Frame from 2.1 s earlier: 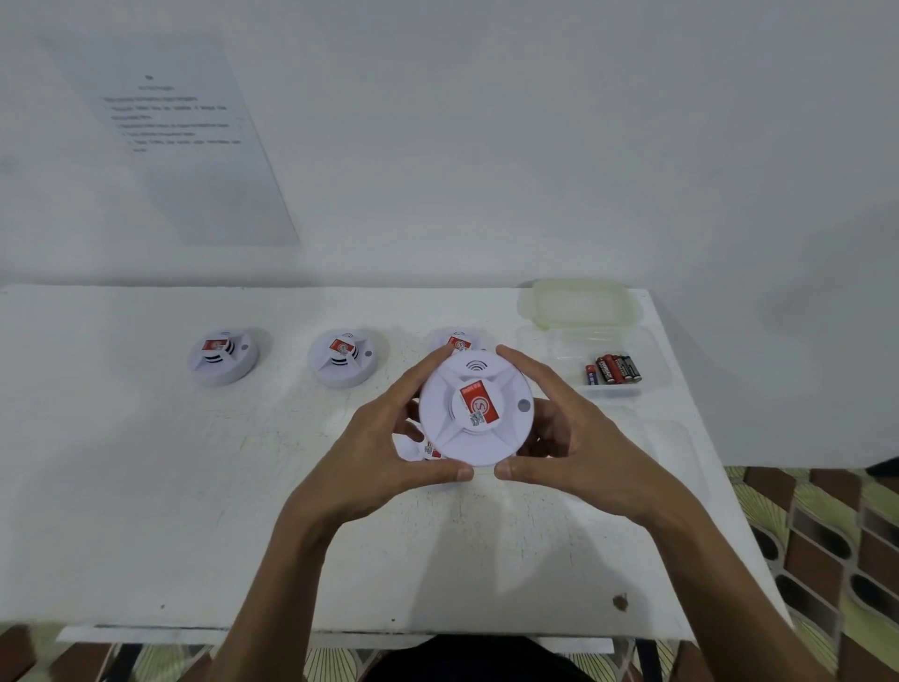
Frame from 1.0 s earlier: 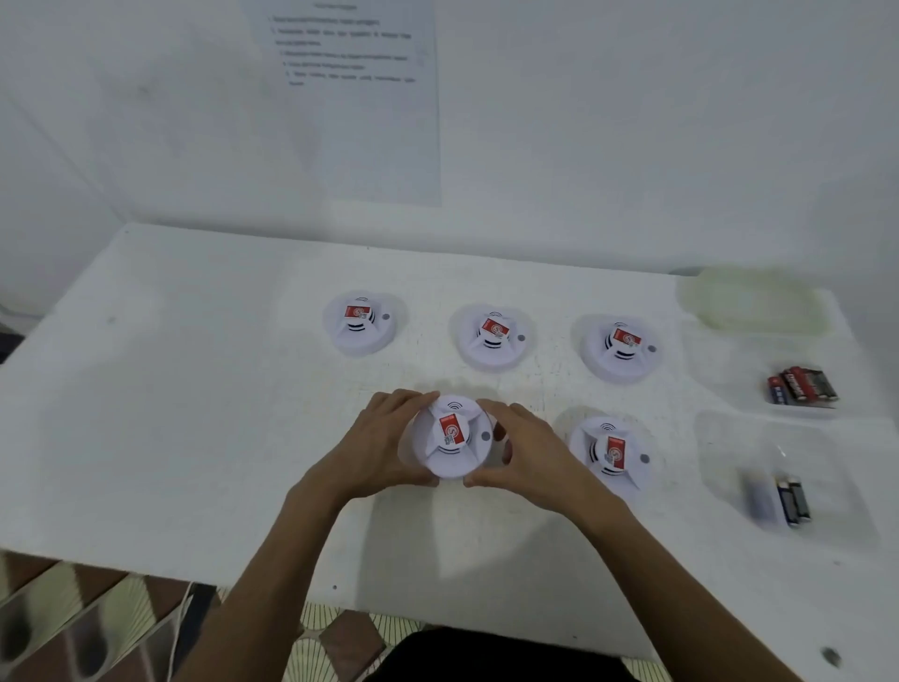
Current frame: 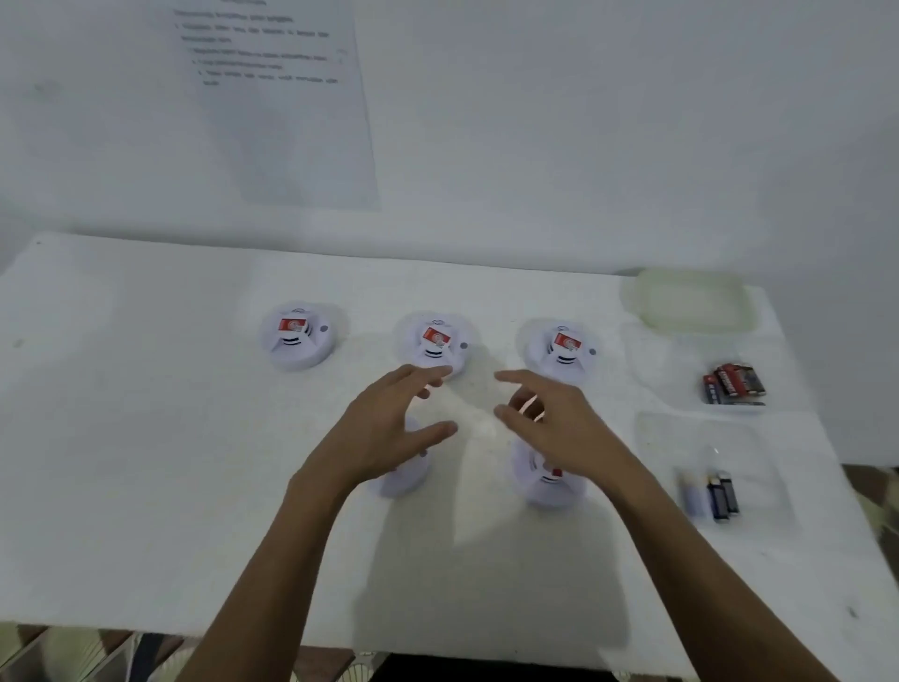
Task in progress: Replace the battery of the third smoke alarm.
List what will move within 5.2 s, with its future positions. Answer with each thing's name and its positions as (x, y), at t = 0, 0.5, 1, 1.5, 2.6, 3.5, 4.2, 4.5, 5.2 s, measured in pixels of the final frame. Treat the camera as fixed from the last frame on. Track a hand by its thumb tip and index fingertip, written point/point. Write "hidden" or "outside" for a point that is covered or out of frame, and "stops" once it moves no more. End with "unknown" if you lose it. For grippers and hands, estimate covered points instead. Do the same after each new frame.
white round smoke alarm: (559, 353) (566, 353) (612, 353) (682, 415) (688, 414) (648, 367) (627, 368) (628, 369) (660, 370)
white alarm mounting plate: hidden hidden hidden (696, 414) (707, 412) (735, 357) (612, 387) (604, 381) hidden
red AA battery: hidden hidden hidden hidden hidden (702, 403) (675, 403) (676, 404) (722, 406)
red AA battery: hidden hidden hidden hidden hidden (663, 383) (641, 384) (641, 384) (676, 385)
left hand: (459, 425)/(453, 366) (572, 392)/(549, 317) (627, 405)/(604, 298) (709, 487)/(674, 345) (744, 459)/(685, 348) (692, 417)/(650, 309) (663, 420)/(628, 312) (674, 421)/(622, 313) (720, 412)/(644, 309)
right hand: (496, 406)/(491, 374) (595, 367)/(592, 345) (655, 360)/(648, 325) (717, 423)/(728, 379) (677, 445)/(722, 386) (731, 364)/(764, 333) (618, 375)/(628, 384) (617, 374)/(616, 378) (664, 392)/(678, 388)

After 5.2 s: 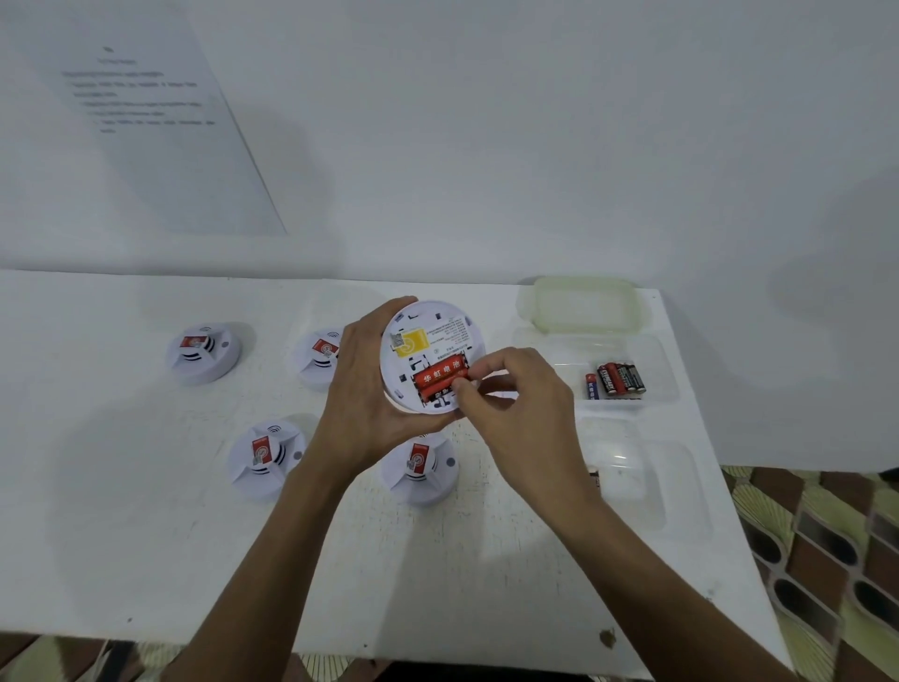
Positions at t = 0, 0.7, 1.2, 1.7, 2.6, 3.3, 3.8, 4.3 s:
white round smoke alarm: (433, 357) (431, 360) (487, 381) (541, 410) (527, 411) (541, 419) (556, 414) (547, 410)
red AA battery: (444, 382) (446, 385) (579, 421) (610, 489) stops
red AA battery: (440, 370) (437, 373) (502, 398) (568, 431) hidden (584, 421) (647, 490) (631, 486)
left hand: (462, 391)/(423, 304) (456, 391)/(419, 308) (522, 420)/(492, 339) (581, 455)/(547, 375) (572, 447)/(546, 360) (585, 476)/(559, 355) (590, 471)/(580, 379) (579, 461)/(567, 364)
right hand: (461, 380)/(471, 376) (451, 376)/(473, 380) (590, 409)/(595, 398) (613, 470)/(605, 464) (531, 429)/(517, 429) (563, 419)/(568, 410) (631, 478)/(637, 470) (633, 428)/(630, 435)

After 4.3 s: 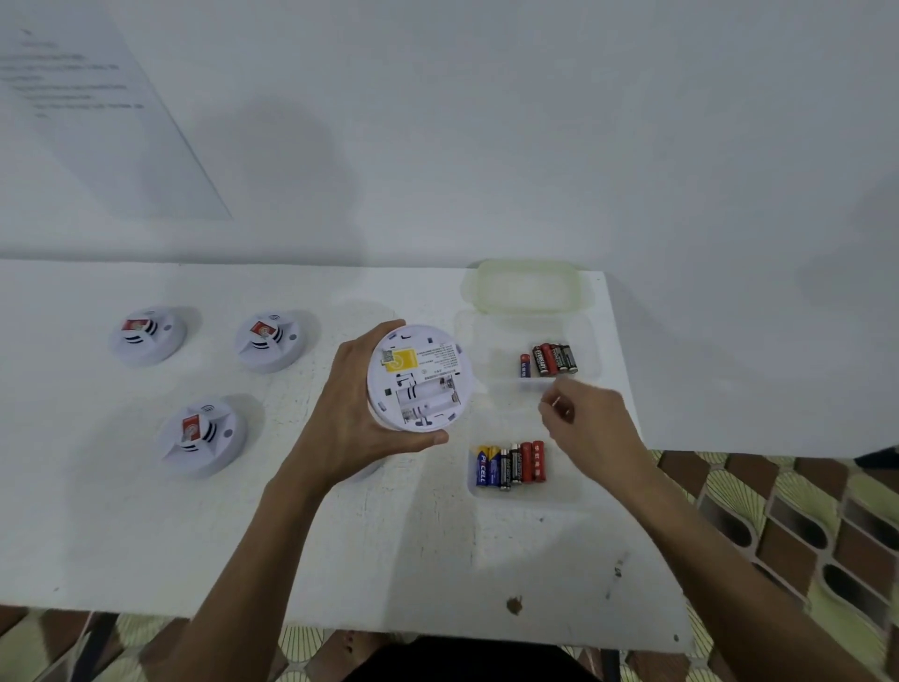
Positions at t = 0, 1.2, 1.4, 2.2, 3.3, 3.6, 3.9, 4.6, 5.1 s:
white round smoke alarm: (419, 378) (398, 366) (402, 366) (395, 379) (399, 360) (395, 355) (395, 347) (385, 339) (370, 343)
black Eveready AA battery: (539, 361) (521, 332) (482, 329) (405, 383) (404, 370) (400, 367) (401, 357) (394, 351) (378, 353)
blue and red AA battery: (525, 366) (525, 366) (525, 366) hidden (514, 364) (505, 335) (464, 319) (404, 366) (381, 366)
left hand: (453, 428)/(436, 333) (426, 408)/(394, 310) (435, 404)/(408, 311) (432, 422)/(408, 318) (430, 412)/(392, 306) (426, 404)/(390, 301) (428, 387)/(392, 293) (418, 376)/(373, 290) (396, 378)/(348, 296)
right hand: (545, 403)/(543, 410) (522, 324)/(530, 314) (489, 328)/(499, 312) (420, 389)/(394, 388) (508, 374)/(518, 360) (501, 329)/(505, 322) (467, 318)/(474, 300) (419, 364)/(428, 355) (434, 338)/(419, 331)

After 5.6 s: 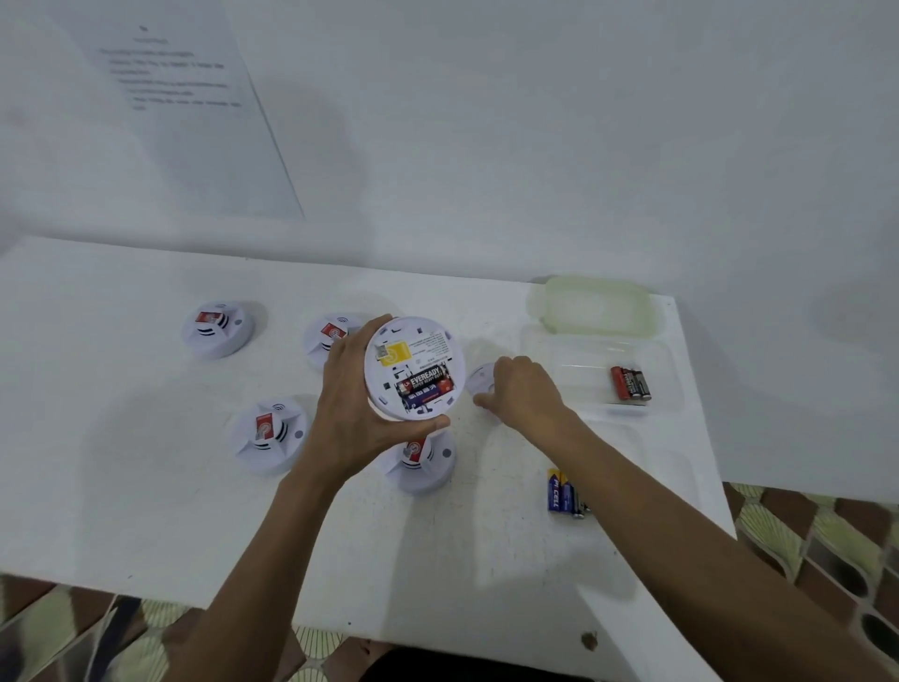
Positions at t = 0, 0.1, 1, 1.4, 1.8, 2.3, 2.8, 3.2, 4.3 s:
white round smoke alarm: (414, 368) (407, 366) (418, 366) (429, 362) (430, 363) (430, 370) (434, 370) (466, 378) (460, 393)
white alarm mounting plate: (485, 382) (482, 382) (472, 336) (438, 358) (435, 361) (434, 367) (454, 369) hidden hidden
left hand: (449, 414)/(401, 316) (440, 413)/(392, 313) (446, 407)/(407, 314) (452, 401)/(430, 314) unknown
right hand: (484, 394)/(502, 387) (481, 394)/(500, 379) (446, 355)/(477, 339) (407, 384)/(433, 340) (404, 370)/(425, 334) (400, 366)/(438, 333) (462, 353)/(451, 337) (512, 381)/(496, 342) (514, 395)/(491, 339)

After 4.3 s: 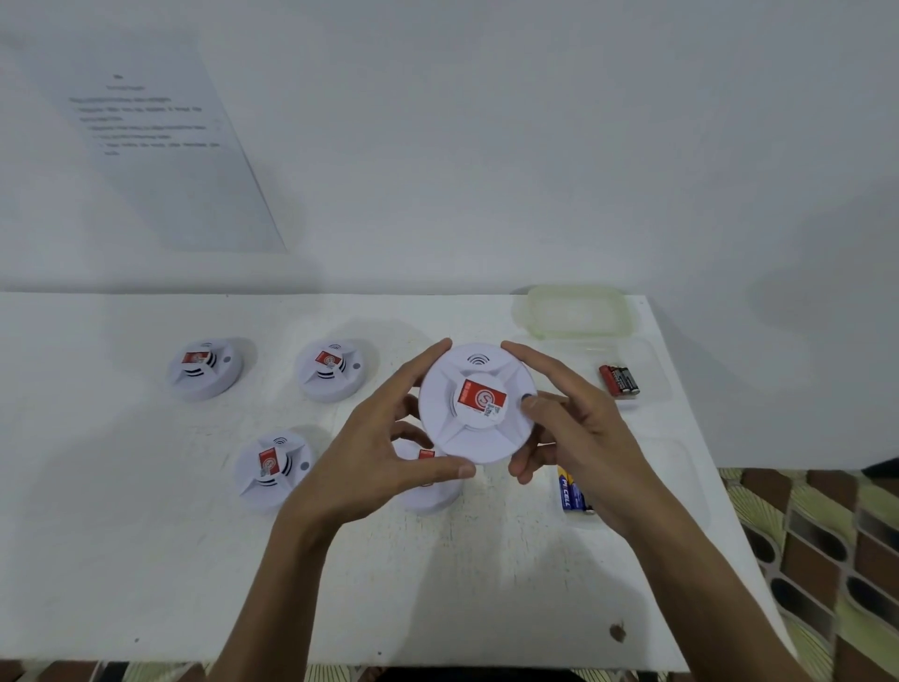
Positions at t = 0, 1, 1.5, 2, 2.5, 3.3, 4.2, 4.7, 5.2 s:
white round smoke alarm: (478, 402) (472, 390) (472, 383) (471, 387) (472, 388) (470, 388) (464, 386) (446, 359) (439, 356)
left hand: (472, 458)/(449, 346) (465, 448)/(443, 339) (467, 444)/(443, 328) (467, 444)/(442, 332) (464, 442)/(441, 335) (464, 443)/(441, 336) (459, 441)/(437, 337) (446, 409)/(422, 322) (440, 397)/(428, 340)
right hand: (527, 398)/(501, 347) (506, 401)/(494, 336) (493, 447)/(496, 326) (493, 447)/(498, 330) (492, 448)/(496, 333) (489, 449)/(495, 335) (484, 445)/(490, 332) (464, 412)/(477, 322) (454, 392)/(460, 334)

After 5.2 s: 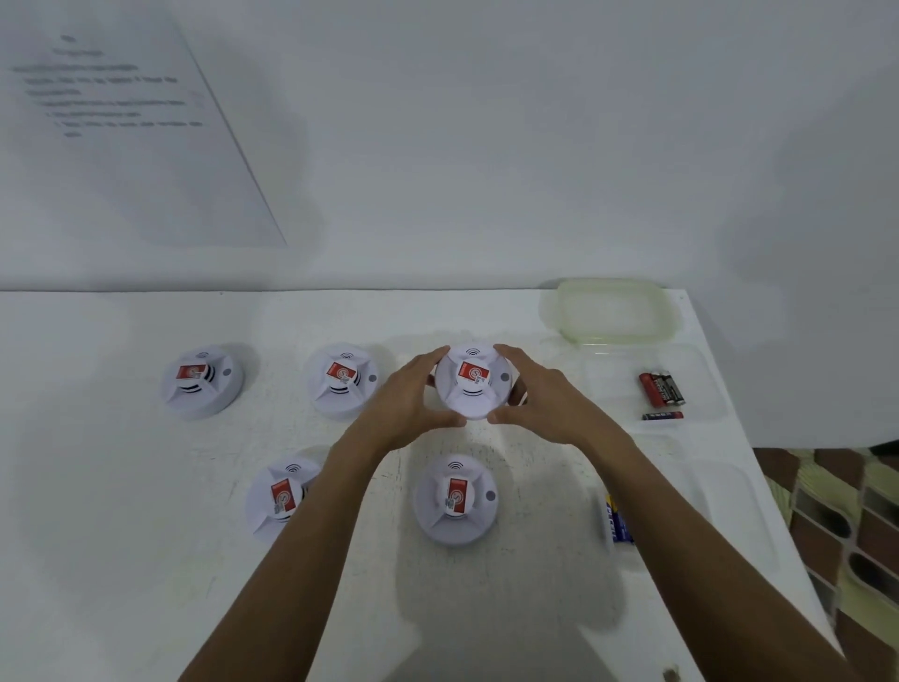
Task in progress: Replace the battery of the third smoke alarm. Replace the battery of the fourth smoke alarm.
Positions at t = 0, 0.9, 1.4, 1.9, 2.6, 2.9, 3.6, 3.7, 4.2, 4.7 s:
white round smoke alarm: (343, 380) (343, 380) (353, 380) (364, 374) (530, 447) (566, 478) (540, 460) (542, 458) (518, 463) (476, 482)
white alarm mounting plate: hidden hidden hidden hidden (566, 466) (603, 507) (578, 484) (579, 481) (630, 492) (574, 616)
left hand: (470, 418)/(453, 350) (414, 402)/(400, 344) (357, 421)/(328, 351) (372, 430)/(346, 326) (576, 544)/(522, 398) (645, 583)/(580, 414) (589, 546)/(576, 419) (589, 543)/(574, 421) (587, 569)/(532, 416) (538, 587)/(481, 449)
right hand: (486, 414)/(490, 345) (452, 372)/(446, 345) (374, 382)/(372, 356) (373, 371)/(380, 338) (575, 486)/(582, 425) (588, 526)/(623, 445) (549, 541)/(590, 420) (551, 537)/(598, 430) (611, 532)/(634, 467) (580, 608)/(581, 624)

